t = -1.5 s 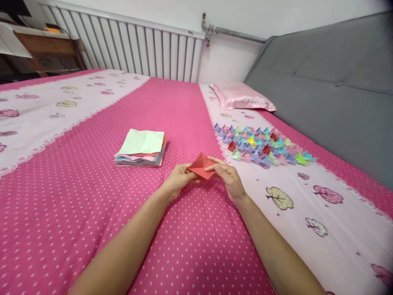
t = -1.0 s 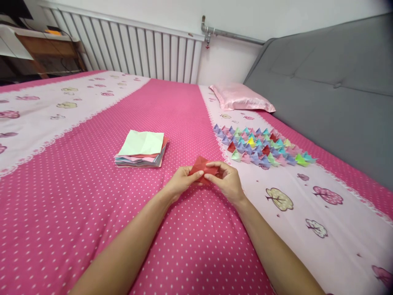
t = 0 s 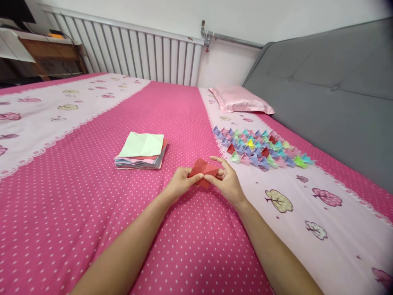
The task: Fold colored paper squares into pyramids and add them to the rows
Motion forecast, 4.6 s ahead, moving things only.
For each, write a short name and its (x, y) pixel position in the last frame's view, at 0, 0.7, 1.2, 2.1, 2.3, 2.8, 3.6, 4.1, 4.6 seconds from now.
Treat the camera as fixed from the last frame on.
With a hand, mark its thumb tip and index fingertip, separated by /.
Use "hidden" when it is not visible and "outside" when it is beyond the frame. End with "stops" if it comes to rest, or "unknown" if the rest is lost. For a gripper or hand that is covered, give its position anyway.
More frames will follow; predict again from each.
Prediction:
red folded origami paper: (204, 172) (210, 170) (209, 170) (211, 166) (207, 167) (201, 163) (198, 172) (201, 169) (202, 163)
left hand: (206, 175)/(205, 181) (207, 177)/(206, 181) (201, 176)/(206, 169) (206, 176)/(204, 160) (207, 176)/(206, 167) (202, 170)/(201, 171) (205, 175)/(203, 171) (205, 175)/(208, 172) (201, 167)/(201, 166)
right hand: (207, 175)/(210, 157) (209, 173)/(214, 159) (212, 171)/(215, 159) (208, 174)/(213, 158) (205, 177)/(212, 158) (210, 174)/(216, 156) (208, 173)/(205, 172) (211, 170)/(207, 171) (212, 169)/(212, 169)

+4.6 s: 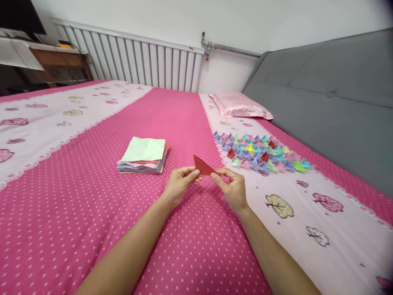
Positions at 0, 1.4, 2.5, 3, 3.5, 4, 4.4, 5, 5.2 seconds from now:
red folded origami paper: (203, 167) (202, 171) (209, 177) (215, 178) (211, 179) (204, 173) (208, 178) (209, 181) (210, 183)
left hand: (202, 172)/(203, 171) (197, 169)/(197, 168) (205, 174)/(206, 172) (212, 180)/(214, 175) (213, 183)/(213, 173) (209, 179)/(208, 168) (214, 185)/(211, 177) (217, 189)/(214, 191) (217, 191)/(211, 194)
right hand: (213, 174)/(212, 174) (206, 180)/(205, 171) (209, 177)/(209, 165) (211, 178)/(209, 174) (215, 179)/(207, 171) (209, 178)/(205, 169) (210, 175)/(211, 167) (212, 174)/(210, 174) (214, 173)/(213, 176)

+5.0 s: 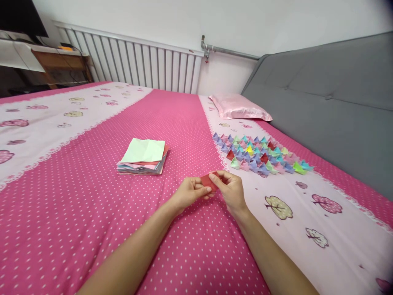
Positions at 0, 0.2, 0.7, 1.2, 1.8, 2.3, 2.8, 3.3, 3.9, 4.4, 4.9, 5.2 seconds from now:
red folded origami paper: (208, 182) (210, 184) (210, 185) (210, 185) (205, 177) (209, 187) (206, 195) stops
left hand: (217, 190)/(213, 192) (216, 192)/(210, 195) (217, 192)/(210, 196) (218, 198)/(212, 197) (212, 189)/(209, 188) (209, 200)/(208, 195) (196, 197)/(203, 197) (200, 199)/(205, 197) (198, 189)/(200, 187) (200, 193)/(201, 192) (193, 195)/(204, 191) (191, 197)/(205, 192)
right hand: (212, 175)/(210, 175) (213, 174)/(212, 178) (212, 174)/(212, 175) (211, 174)/(211, 177) (207, 180)/(210, 170) (209, 178)/(211, 170) (206, 187)/(205, 182) (211, 199)/(206, 193) (208, 192)/(207, 190) (206, 194)/(204, 191) (217, 197)/(204, 190) (213, 193)/(203, 188)

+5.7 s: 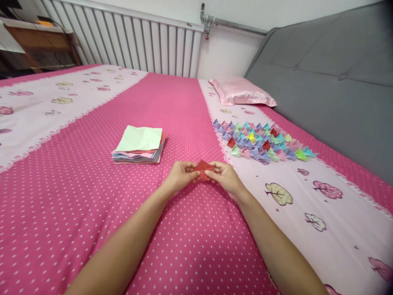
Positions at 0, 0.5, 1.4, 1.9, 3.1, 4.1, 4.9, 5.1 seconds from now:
red folded origami paper: (203, 170) (208, 173) (203, 168) (203, 168) (210, 170) (202, 164) (211, 167) (211, 168)
left hand: (203, 173)/(203, 172) (202, 174)/(206, 171) (205, 171)/(205, 170) (205, 171)/(205, 170) (203, 173)/(203, 172) (202, 161)/(204, 165) (214, 175)/(214, 163) (218, 178)/(219, 173)
right hand: (204, 172)/(203, 168) (215, 166)/(209, 169) (209, 169)/(207, 168) (209, 170)/(205, 167) (208, 170)/(207, 171) (208, 169)/(206, 163) stops

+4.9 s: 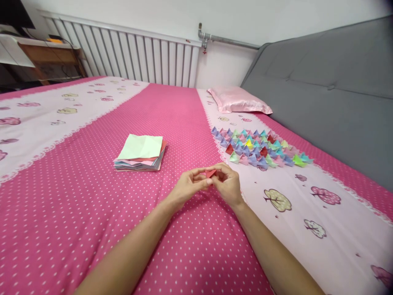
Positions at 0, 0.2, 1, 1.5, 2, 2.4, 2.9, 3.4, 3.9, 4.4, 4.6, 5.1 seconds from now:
red folded origami paper: (210, 174) (210, 175) (206, 172) (205, 175) (208, 176) (206, 176) (205, 174) (202, 172) (201, 176) stops
left hand: (214, 182)/(214, 170) (217, 185)/(218, 180) (214, 183)/(214, 181) (213, 183)/(212, 184) (213, 182)/(207, 188) (212, 183)/(207, 189) (211, 182)/(206, 187) (207, 178)/(204, 173) (201, 177)/(202, 174) (201, 180)/(203, 179) stops
right hand: (210, 174)/(207, 172) (210, 174)/(207, 172) (206, 176)/(205, 163) (206, 175)/(205, 175) (211, 170)/(214, 177) (207, 173)/(205, 173) (206, 174)/(205, 171) (206, 175)/(209, 173) (203, 179)/(203, 177) (204, 180)/(203, 176) (205, 178)/(204, 176) (204, 178)/(202, 179)

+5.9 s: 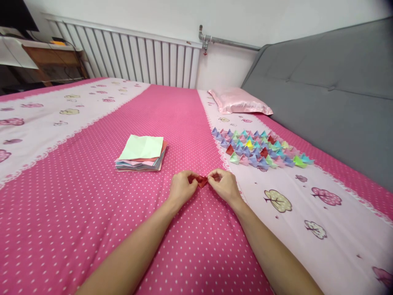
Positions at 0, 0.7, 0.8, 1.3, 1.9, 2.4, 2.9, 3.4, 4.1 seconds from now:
red folded origami paper: (201, 180) (201, 180) (201, 181) (202, 179) (209, 186) (204, 188) (205, 187) (206, 189) (207, 190)
left hand: (194, 181)/(200, 179) (197, 184)/(198, 181) (199, 186)/(198, 180) (201, 181)/(202, 181) (203, 191)/(208, 191) (204, 192)/(203, 193) (200, 188)/(200, 190) stops
right hand: (211, 177)/(208, 178) (207, 184)/(201, 183) (207, 184)/(201, 183) (206, 183)/(201, 184) (211, 190)/(208, 187) (208, 191)/(200, 192) (207, 188)/(203, 190) (212, 188)/(204, 185) (210, 191)/(206, 191)

